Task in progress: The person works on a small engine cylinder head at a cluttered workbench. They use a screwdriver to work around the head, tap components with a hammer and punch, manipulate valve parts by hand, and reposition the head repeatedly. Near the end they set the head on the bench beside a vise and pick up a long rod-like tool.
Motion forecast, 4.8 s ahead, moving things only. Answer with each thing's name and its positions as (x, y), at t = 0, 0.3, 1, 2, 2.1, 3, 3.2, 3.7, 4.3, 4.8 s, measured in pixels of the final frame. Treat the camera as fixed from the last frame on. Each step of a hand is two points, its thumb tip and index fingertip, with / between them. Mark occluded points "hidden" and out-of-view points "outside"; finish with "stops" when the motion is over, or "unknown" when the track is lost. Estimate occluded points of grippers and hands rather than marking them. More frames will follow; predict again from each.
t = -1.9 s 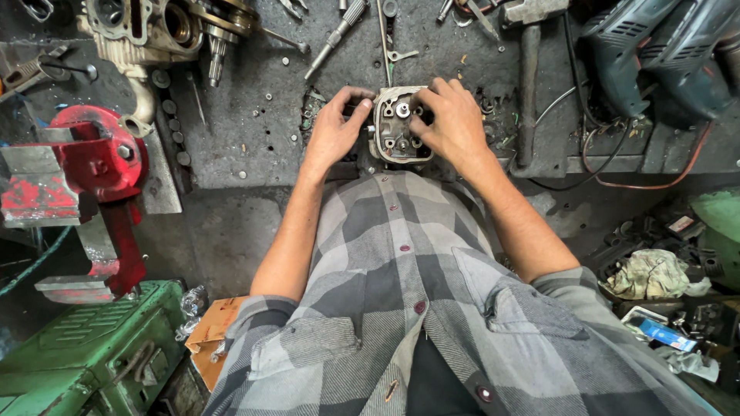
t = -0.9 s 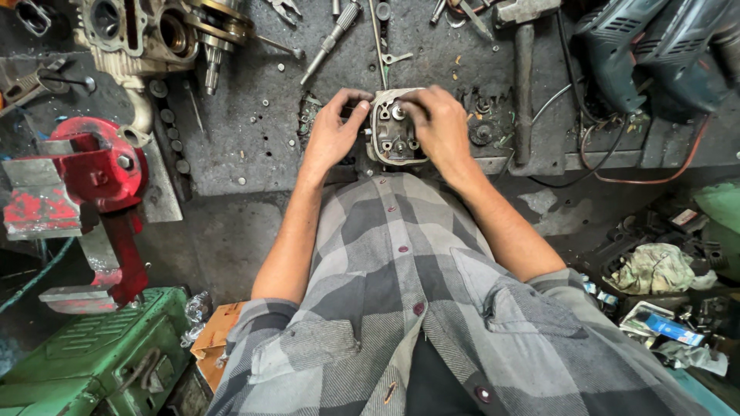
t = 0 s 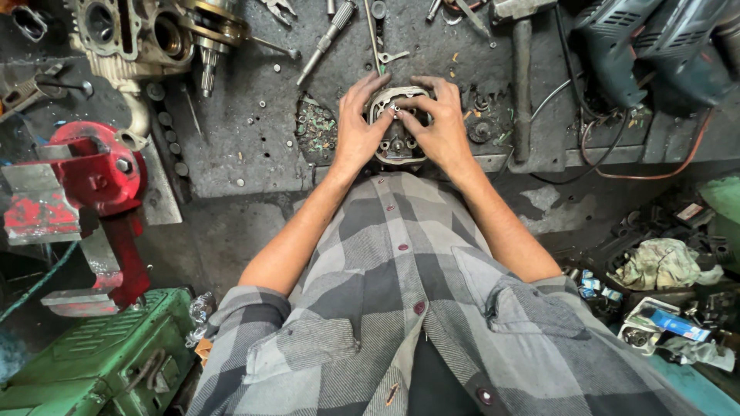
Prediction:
small aluminium cylinder head: (398, 125) (398, 125) (399, 126) (399, 104) (399, 102) (395, 98) (395, 97) (398, 105) (401, 127) (399, 127)
left hand: (391, 113)/(385, 77) (391, 116)/(388, 78) (393, 116)/(388, 69) (394, 127)/(384, 95) (394, 126)/(382, 95) (397, 121)/(371, 87) (397, 121)/(375, 87) (394, 122)/(381, 81) (400, 120)/(389, 74) (404, 107)/(396, 94)
right hand: (401, 116)/(401, 102) (400, 118)/(403, 106) (404, 109)/(419, 85) (405, 120)/(404, 91) (405, 119)/(405, 90) (404, 109)/(405, 84) (404, 109)/(405, 86) (409, 121)/(405, 93) (401, 119)/(400, 89) (392, 107)/(395, 81)

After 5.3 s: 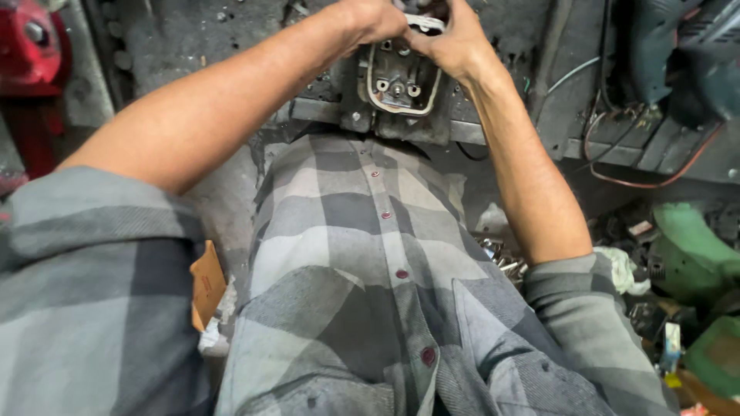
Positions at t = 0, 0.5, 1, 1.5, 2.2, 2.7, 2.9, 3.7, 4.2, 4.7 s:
small aluminium cylinder head: (402, 67) (401, 60) (401, 60) (401, 60) (401, 60) (401, 60) (401, 60) (404, 57) (370, 65) (371, 66)
left hand: (420, 42)/(412, 27) (297, 41)/(304, 21) (269, 6)/outside (260, 25)/outside (278, 13)/outside (279, 24)/outside (292, 12)/(303, 1) (382, 13)/(368, 4) (367, 105)/(340, 32) (376, 127)/(347, 25)
right hand: (398, 31)/outside (503, 82)/(513, 54) (499, 81)/(485, 58) (514, 74)/(541, 40) (503, 42)/(513, 7) (511, 35)/outside (501, 56)/(493, 22) (426, 83)/(445, 74) (433, 88)/(422, 78) outside

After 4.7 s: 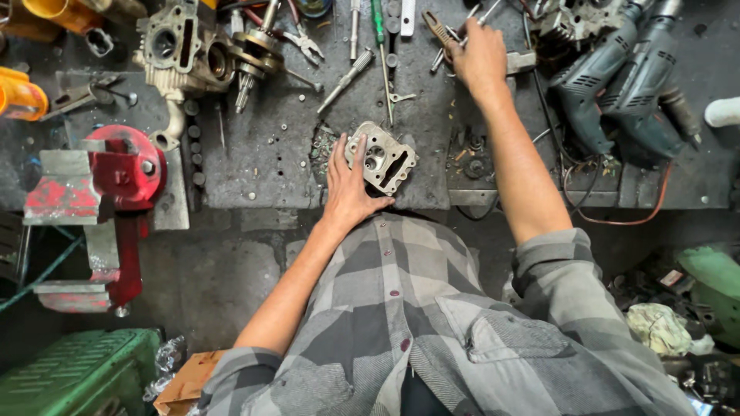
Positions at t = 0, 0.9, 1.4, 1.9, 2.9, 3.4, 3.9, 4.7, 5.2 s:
small aluminium cylinder head: (382, 159) (360, 144) (375, 167) (373, 167) (390, 134) (396, 133) stops
thin metal rod tool: hidden hidden hidden hidden hidden hidden (427, 164) (412, 156) (410, 156)
left hand: (391, 204)/(361, 135) (325, 148)/(356, 149) (365, 186)/(349, 173) (365, 182)/(344, 168) (396, 188)/(355, 136) (399, 180)/(380, 104) (412, 170)/(399, 108) stops
right hand: (444, 40)/(461, 23) (470, 91)/(472, 82) (454, 12)/(457, 4) (434, 34)/(444, 19) (430, 23)/outside (460, 4)/outside (439, 165)/(433, 165) (415, 161)/(414, 155) (408, 158)/(412, 150)

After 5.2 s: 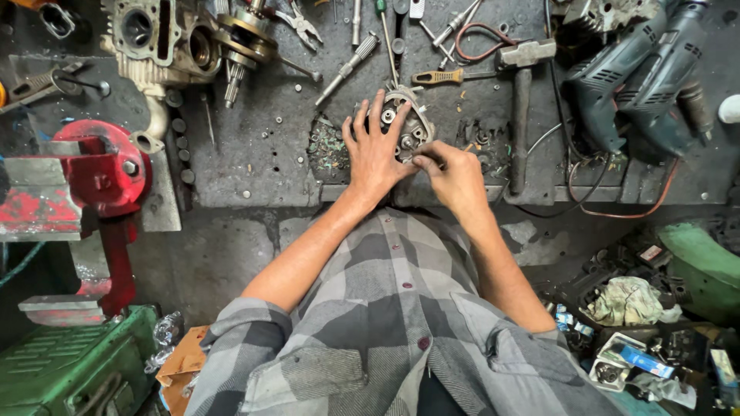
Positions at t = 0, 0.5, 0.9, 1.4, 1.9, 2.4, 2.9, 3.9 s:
small aluminium cylinder head: (404, 127) (402, 126) (402, 126) (402, 127) (402, 127) (403, 148) (409, 138) (414, 129)
thin metal rod tool: (416, 155) (410, 145) (416, 151) (416, 151) (438, 169) (503, 158) (442, 152) (434, 164)
left hand: (417, 165)/(406, 104) (414, 164)/(406, 103) (421, 164)/(407, 103) (406, 157)/(405, 104) (412, 170)/(403, 106) (362, 156)/(417, 136) (395, 128)/(395, 101) (421, 180)/(418, 108)
right hand: (414, 157)/(419, 148) (415, 150)/(427, 154) (420, 157)/(429, 161) (407, 158)/(422, 151) (441, 170)/(450, 164) (513, 171)/(520, 163) (450, 158)/(461, 153) (438, 162)/(432, 158)

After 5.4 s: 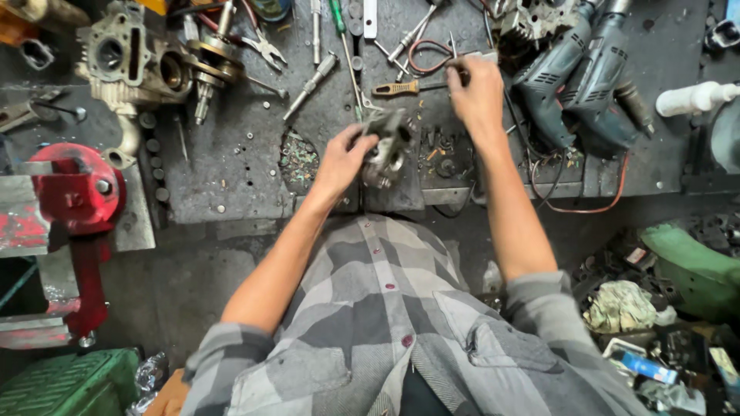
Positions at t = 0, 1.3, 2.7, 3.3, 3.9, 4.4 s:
small aluminium cylinder head: (385, 148) (372, 155) stops
T-handle tap wrench with reamer: (405, 43) (515, 74) (367, 160) (360, 156) (352, 151) (359, 156)
left hand: (378, 144)/(372, 124) (350, 129)/(345, 125) (354, 129)/(355, 123) (356, 131)/(357, 124) (361, 132)/(362, 127) (364, 134)/(362, 131)
right hand: (449, 68)/(452, 61) (512, 92)/(511, 86) (386, 179)/(371, 167) (387, 200)/(366, 162) (376, 164)/(382, 132) (377, 170)/(372, 141)

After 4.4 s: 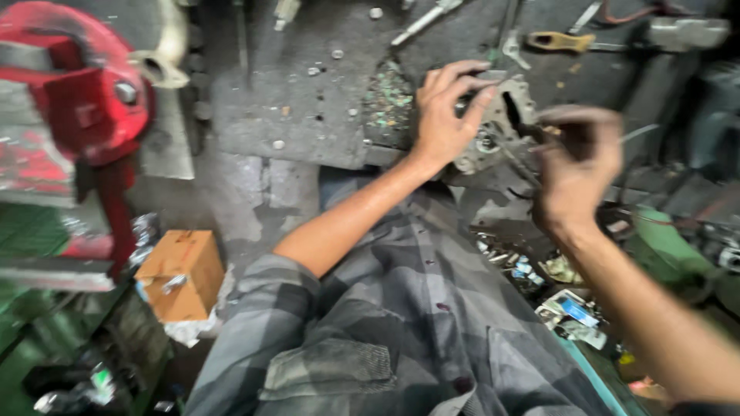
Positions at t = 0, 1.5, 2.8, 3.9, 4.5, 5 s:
T-handle tap wrench with reamer: (524, 171) (506, 152) (509, 157) (536, 175) (541, 173) (527, 180)
left hand: (491, 93)/(488, 84) (491, 94)/(488, 87) (495, 100)/(491, 95) (492, 174)/(499, 94) (494, 173)/(500, 90) (488, 174)/(498, 91)
right hand: (514, 171)/(526, 132) (507, 203)/(497, 198) (512, 200)/(496, 203) (550, 204)/(545, 193) (571, 187)/(553, 179) (563, 190)/(534, 178)

